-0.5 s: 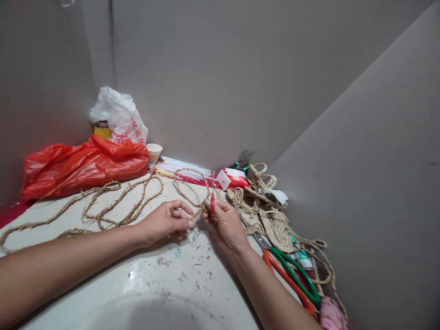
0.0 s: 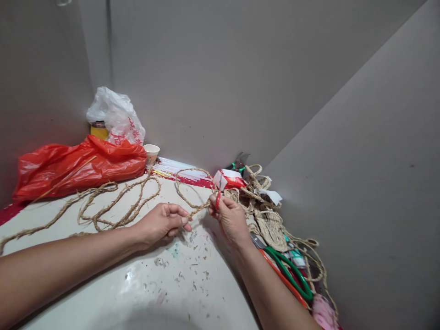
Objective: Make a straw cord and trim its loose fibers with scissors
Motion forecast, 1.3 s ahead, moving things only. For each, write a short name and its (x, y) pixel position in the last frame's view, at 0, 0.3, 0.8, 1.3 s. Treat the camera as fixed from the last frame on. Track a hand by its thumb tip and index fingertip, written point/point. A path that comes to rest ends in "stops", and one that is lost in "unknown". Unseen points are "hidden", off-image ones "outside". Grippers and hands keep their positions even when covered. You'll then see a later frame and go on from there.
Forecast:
red-handled scissors: (219, 196) (211, 207) (198, 219) (196, 222)
left hand: (192, 220)/(188, 218) (181, 207)/(179, 206) (183, 209)/(181, 207) (180, 211)/(181, 209)
right hand: (212, 196)/(215, 209) (208, 213)/(216, 219) (203, 225)/(212, 225) (203, 228)/(213, 233)

